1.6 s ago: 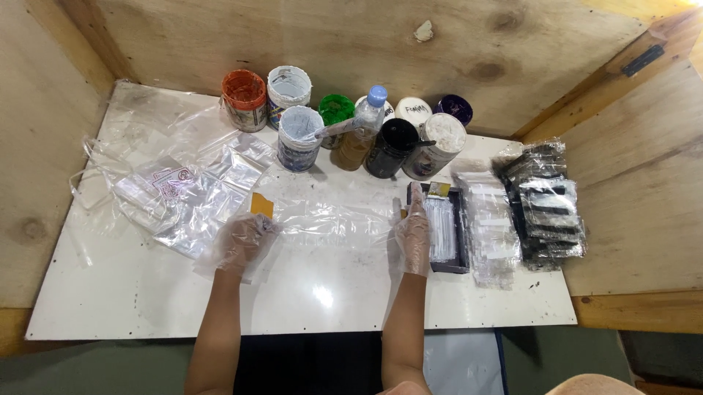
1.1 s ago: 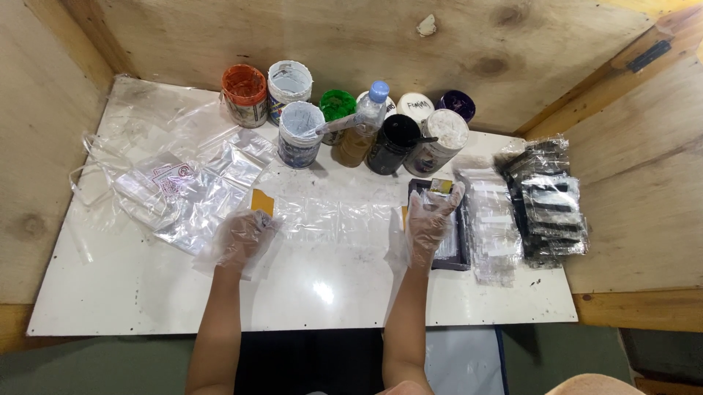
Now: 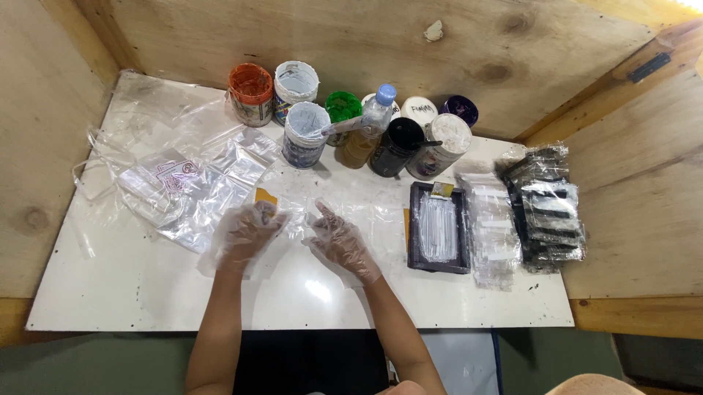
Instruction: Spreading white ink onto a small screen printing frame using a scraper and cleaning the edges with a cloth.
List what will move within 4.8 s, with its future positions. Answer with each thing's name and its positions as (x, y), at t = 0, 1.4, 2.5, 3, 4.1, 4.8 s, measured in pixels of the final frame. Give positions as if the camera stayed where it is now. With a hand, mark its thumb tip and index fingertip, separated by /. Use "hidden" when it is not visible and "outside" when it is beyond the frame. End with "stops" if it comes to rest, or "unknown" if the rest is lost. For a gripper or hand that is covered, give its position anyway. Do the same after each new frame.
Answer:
left hand: (292, 219)/(278, 218) (299, 231)/(293, 209) (300, 226)/(290, 204) (295, 217)/(280, 186) (254, 212)/(282, 175) (250, 215)/(265, 184)
right hand: (310, 241)/(316, 203) (383, 210)/(405, 186) (407, 209)/(428, 194) (433, 204)/(448, 193) (281, 262)/(291, 255) (286, 270)/(288, 264)

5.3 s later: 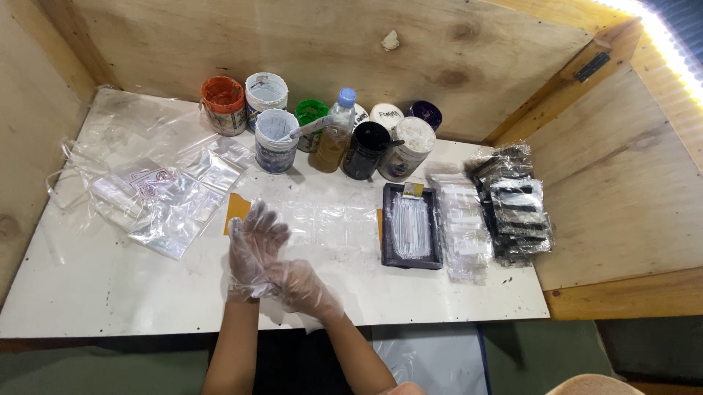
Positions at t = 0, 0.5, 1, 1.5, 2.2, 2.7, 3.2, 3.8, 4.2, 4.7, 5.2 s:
left hand: (230, 221)/(257, 202) (342, 282)/(336, 249) (346, 281)/(350, 275) (352, 288)/(353, 272) (363, 283)/(362, 277) (346, 284)/(353, 287) (349, 309)/(354, 286) (361, 287)/(360, 267) (344, 270)/(337, 252) (403, 274)/(397, 247) (399, 269)/(397, 249)
right hand: (262, 290)/(262, 285) (350, 227)/(356, 203) (376, 228)/(397, 200) (373, 233)/(372, 231) (429, 238)/(419, 202) (415, 236)/(407, 216) (406, 226)/(401, 236) (411, 247)/(419, 244) (394, 266)/(415, 245) (427, 254)/(452, 250) (436, 256)/(453, 259)

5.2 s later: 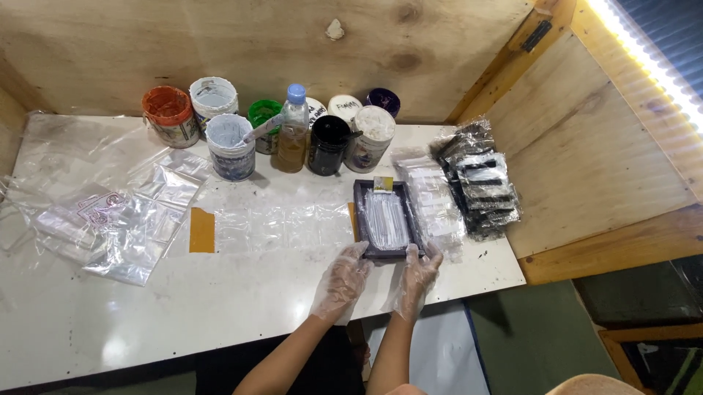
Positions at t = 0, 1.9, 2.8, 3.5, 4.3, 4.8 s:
small dark screen printing frame: (386, 219) (332, 226) stops
small yellow scraper: (383, 184) (383, 184) (383, 184) (383, 184) (330, 193) (336, 210)
left hand: (372, 264)/(367, 244) (301, 262)/(315, 278) (289, 283)/(304, 266) (305, 277)/(308, 261) (309, 260)/(309, 235) (305, 251)/(302, 230)
right hand: (408, 245)/(425, 245) (359, 257)/(367, 256) (359, 254)/(371, 253) (360, 256)/(371, 253) (337, 192)/(327, 181) (343, 212)/(339, 208)

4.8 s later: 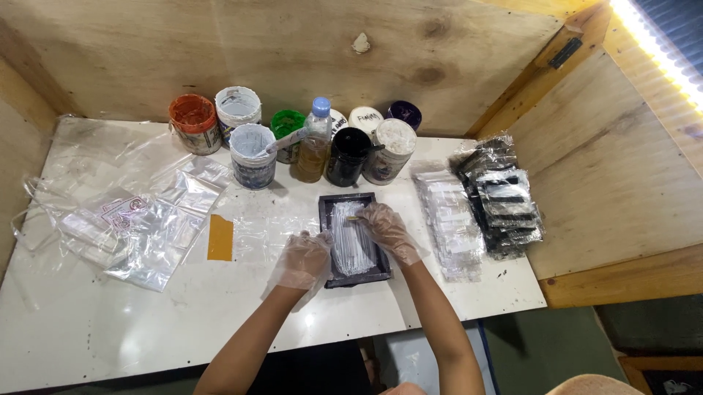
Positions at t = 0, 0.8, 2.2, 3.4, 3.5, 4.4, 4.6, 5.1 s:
small yellow scraper: (354, 218) (354, 235) (360, 256) (348, 198) stops
left hand: (324, 259)/(321, 237) (324, 244)/(320, 249) (328, 251)/(323, 256) (331, 260)/(329, 251) (332, 259)/(330, 246) (315, 261)/(310, 236) (273, 245)/(289, 228) (273, 243)/(290, 227)
right hand: (361, 220)/(358, 216) (365, 240)/(360, 235) (369, 261)/(366, 255) (356, 200)/(361, 192) (370, 203)/(373, 193) (379, 268)/(389, 268) (381, 266)/(387, 267) (384, 265)/(384, 265)

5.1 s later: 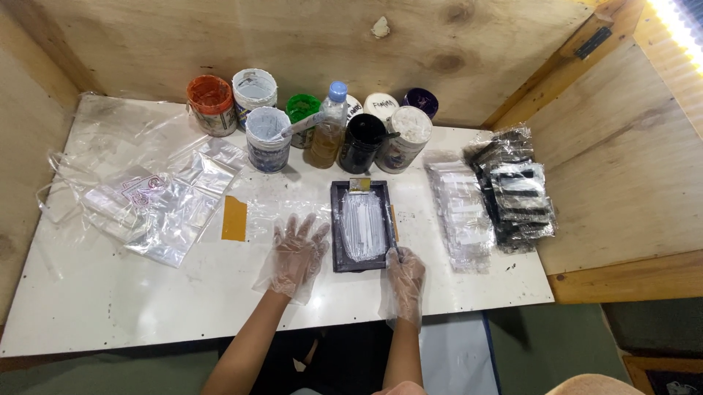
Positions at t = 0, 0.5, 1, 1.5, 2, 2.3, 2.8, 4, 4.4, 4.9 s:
small dark screen printing frame: (362, 225) (365, 222) (373, 221) (417, 233) (398, 227) (346, 223) (331, 222) stops
small yellow scraper: (359, 184) (359, 184) (359, 184) (359, 184) (359, 184) (359, 184) (359, 184) (359, 184) (324, 185) (328, 205)
left hand: (283, 223)/(300, 208) (281, 223)/(297, 208) (283, 221)/(301, 204) (278, 226)/(294, 216) (330, 244)/(325, 218) (316, 231)/(306, 229) (304, 235)/(299, 243) (298, 229)/(293, 238) (294, 226)/(290, 230) (293, 227)/(291, 229)
right hand: (392, 250)/(391, 250) (395, 251)/(393, 253) (400, 251)/(397, 252) (446, 266)/(444, 267) (426, 260)/(421, 261) (376, 249)/(376, 248) (361, 248)/(359, 250) (352, 209)/(352, 204) (333, 185)/(329, 173) (342, 208)/(339, 204)

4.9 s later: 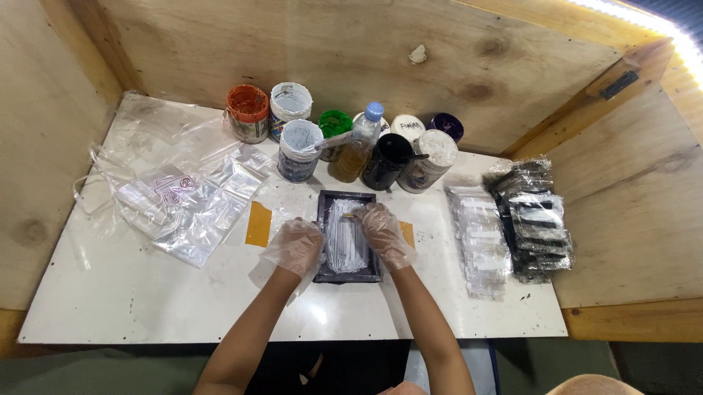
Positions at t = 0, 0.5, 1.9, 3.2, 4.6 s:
small yellow scraper: (349, 216) (349, 229) (345, 196) stops
left hand: (313, 234)/(311, 236) (293, 222)/(295, 224) (280, 227)/(292, 224) (315, 231)/(315, 240) (317, 249)/(316, 240)
right hand: (359, 220)/(357, 216) (358, 230)/(364, 232) (344, 196)/(349, 189) (369, 258)/(377, 261) (373, 254)/(377, 261)

